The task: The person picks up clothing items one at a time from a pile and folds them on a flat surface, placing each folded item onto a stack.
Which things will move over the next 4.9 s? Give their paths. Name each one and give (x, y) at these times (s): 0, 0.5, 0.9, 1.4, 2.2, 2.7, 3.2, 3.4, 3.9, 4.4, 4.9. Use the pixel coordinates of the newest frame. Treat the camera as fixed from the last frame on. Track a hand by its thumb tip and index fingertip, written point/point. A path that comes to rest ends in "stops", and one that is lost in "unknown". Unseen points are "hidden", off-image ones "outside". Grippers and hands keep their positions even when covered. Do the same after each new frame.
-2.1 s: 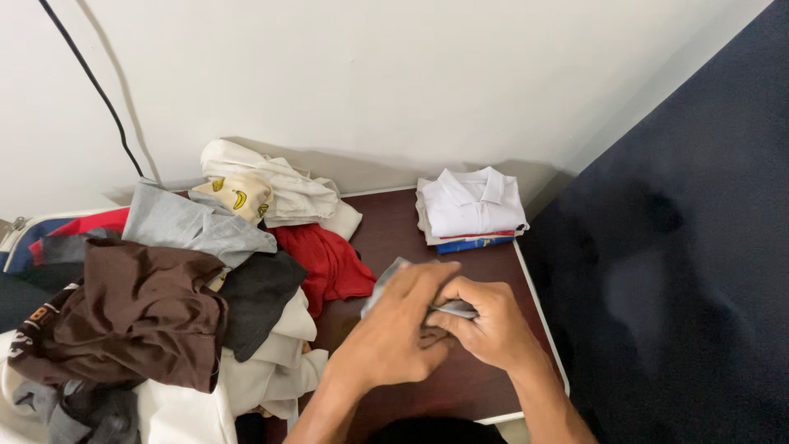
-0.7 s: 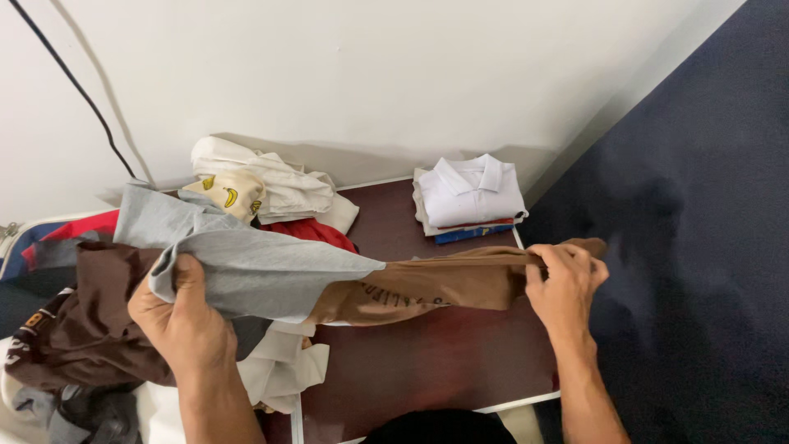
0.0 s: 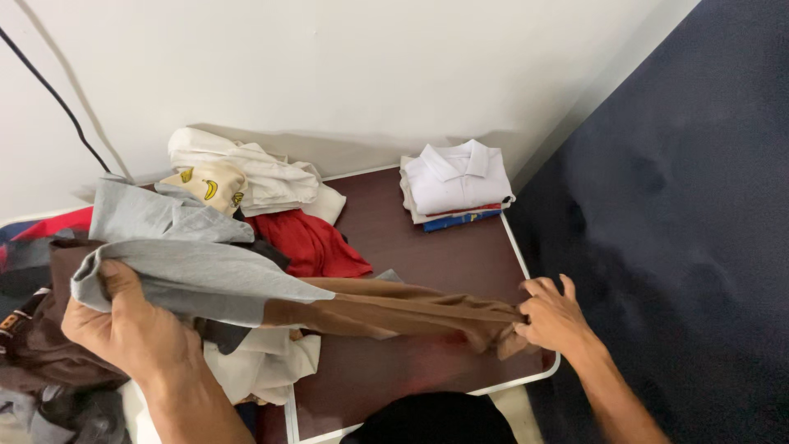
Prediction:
brown T-shirt with gray sleeves: (339, 306) (339, 316) (328, 311) (321, 313) (429, 162) (437, 276) (418, 321) (424, 322) (425, 317) (416, 313) (417, 319)
left hand: (115, 254)/(138, 274) (98, 272)/(93, 282) (196, 262)/(204, 271) (157, 280)/(168, 284) (106, 37)/(138, 78) outside/(257, 439) outside outside (349, 295)/(332, 274) (335, 318)/(310, 295) (343, 412)/(285, 427)
right hand: (515, 329)/(522, 319) (558, 335)/(559, 319) (411, 404)/(419, 374) (401, 368)/(399, 359) (762, 77)/(743, 67) (623, 311)/(621, 301) (574, 363)/(570, 353) (572, 374)/(568, 362) (563, 379)/(561, 372) (558, 387)/(559, 373) (572, 378)/(575, 368)

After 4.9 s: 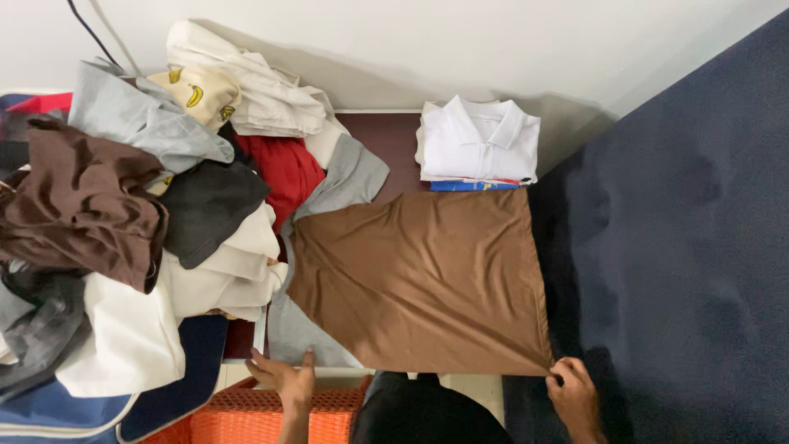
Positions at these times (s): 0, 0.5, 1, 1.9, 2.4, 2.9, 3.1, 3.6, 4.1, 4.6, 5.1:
brown T-shirt with gray sleeves: (404, 279) (404, 285) (411, 289) (407, 259) stops
left hand: (313, 351)/(254, 351) (313, 370)/(281, 375) (242, 406)/(236, 396) (294, 292)/(278, 272) (292, 301)/(283, 297) (315, 304)/(310, 294) (307, 290)/(308, 287) (280, 290)/(279, 290) (305, 311)/(288, 299) (293, 324)/(292, 318) (279, 315)/(280, 314)
right hand: (549, 373)/(555, 365) (549, 377)/(554, 369) (552, 375)/(557, 366) (535, 281)/(538, 287) (564, 288)/(564, 290) (554, 278)/(552, 280) (554, 279)/(553, 282) (555, 280)/(556, 282) (550, 277)/(553, 279) (553, 274)/(553, 277) (556, 277)/(556, 281)

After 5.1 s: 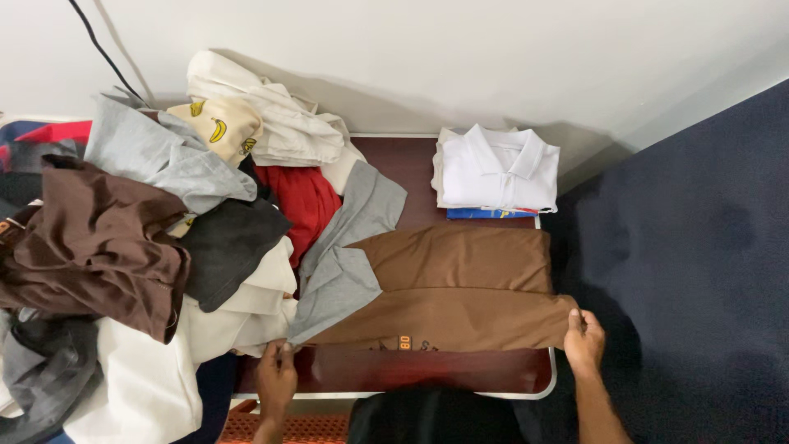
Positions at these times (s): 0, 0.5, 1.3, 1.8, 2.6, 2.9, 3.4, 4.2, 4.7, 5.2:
brown T-shirt with gray sleeves: (425, 287) (411, 315) (418, 313) (419, 317) (416, 319) (410, 315) (414, 315) (418, 318) (418, 314) (416, 336)
left hand: (287, 345)/(287, 343) (266, 369)/(260, 365) (273, 354)/(262, 353) (319, 340)/(320, 341) (276, 350)/(269, 350) (297, 346)/(280, 352) (301, 287)/(293, 280) (292, 280)/(282, 270) (294, 278)/(290, 274) (277, 333)/(282, 340)
right hand: (572, 308)/(571, 311) (558, 330)/(563, 335) (381, 300)/(385, 287) (339, 308)/(342, 297) (354, 366)/(343, 366) (405, 308)/(402, 302) (542, 257)/(563, 255) (544, 264)/(555, 253) (551, 257)/(553, 255) (560, 323)/(558, 321)

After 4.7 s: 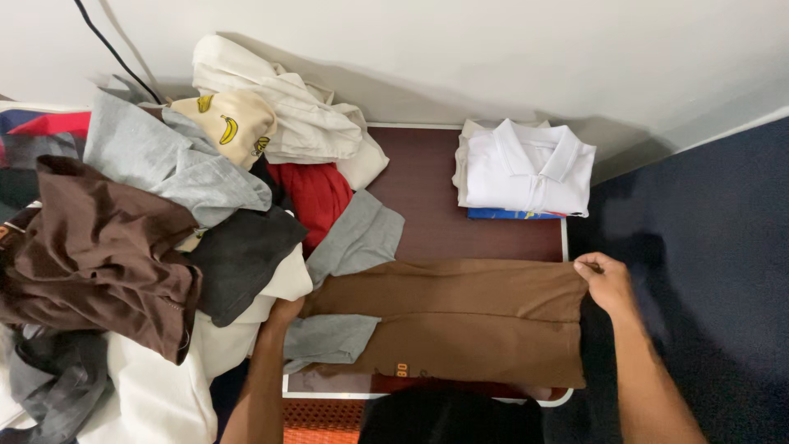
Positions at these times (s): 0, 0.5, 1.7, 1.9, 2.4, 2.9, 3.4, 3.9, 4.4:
brown T-shirt with gray sleeves: (434, 321) (432, 344) (419, 343) (420, 338) (432, 339) stops
left hand: (306, 280)/(301, 275) (289, 339)/(294, 345) (302, 306)/(301, 301) (302, 304)/(294, 296) (284, 302)/(326, 298) (289, 307)/(287, 292) (302, 367)/(319, 331) (307, 326)/(298, 319) (322, 295)/(307, 283)
right hand: (576, 266)/(577, 263) (582, 335)/(579, 332) (371, 269)/(365, 267) (366, 255)/(361, 247) (375, 356)/(359, 362) (376, 371)/(356, 386) (364, 325)/(362, 321) (376, 310)/(382, 296) (427, 317)/(422, 299)

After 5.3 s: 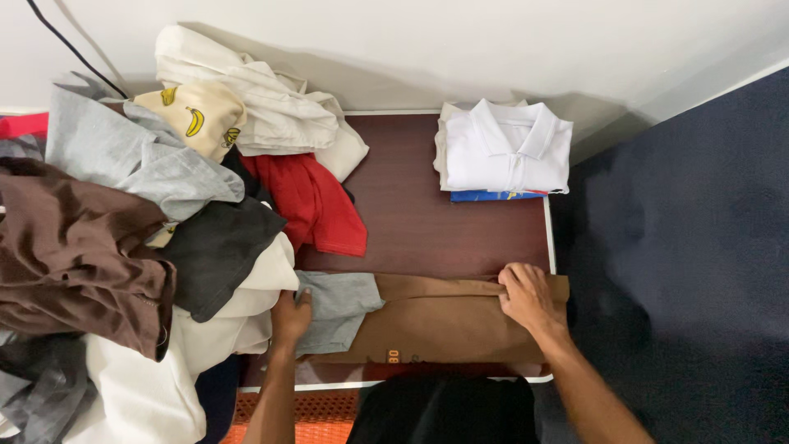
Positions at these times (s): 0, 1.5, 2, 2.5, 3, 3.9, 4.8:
left hand: (309, 290)/(294, 273) (294, 288)/(295, 273) (307, 294)/(300, 276) (308, 295)/(303, 283) (298, 292)/(295, 286) (321, 320)/(275, 299) (300, 358)/(299, 344)
right hand: (504, 290)/(502, 279) (367, 338)/(371, 304) (483, 282)/(501, 254) (544, 261)/(549, 229) (560, 275)/(560, 268) (554, 293)/(559, 300) (568, 311)/(576, 310)

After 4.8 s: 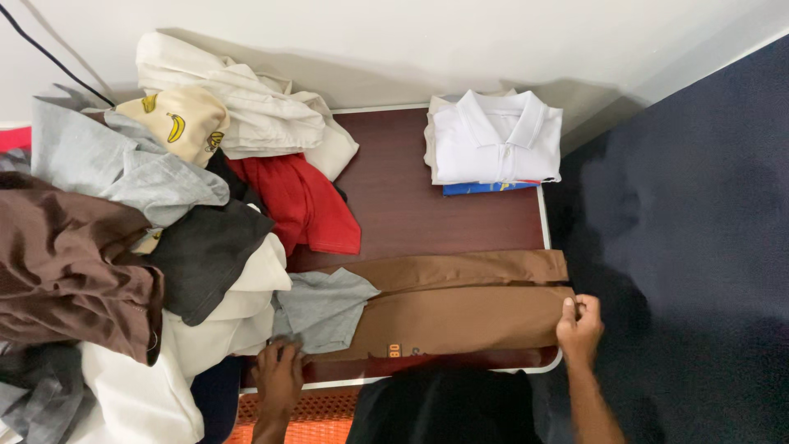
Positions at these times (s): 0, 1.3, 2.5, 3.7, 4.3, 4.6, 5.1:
brown T-shirt with gray sleeves: (419, 308) (402, 304) (458, 286) (480, 265) (475, 269) (497, 265) (497, 259)
left hand: (300, 356)/(299, 342) (535, 262)/(536, 254) (477, 233)/(478, 226) (467, 221)/(475, 212) (497, 220)/(503, 211) (520, 199)/(527, 195) (442, 231)/(447, 225)
right hand: (566, 299)/(575, 297) (536, 333)/(533, 333) (509, 321)/(507, 312) (494, 309)/(500, 304) (511, 290)/(524, 280) (543, 282)/(550, 277) (493, 316)/(497, 306)

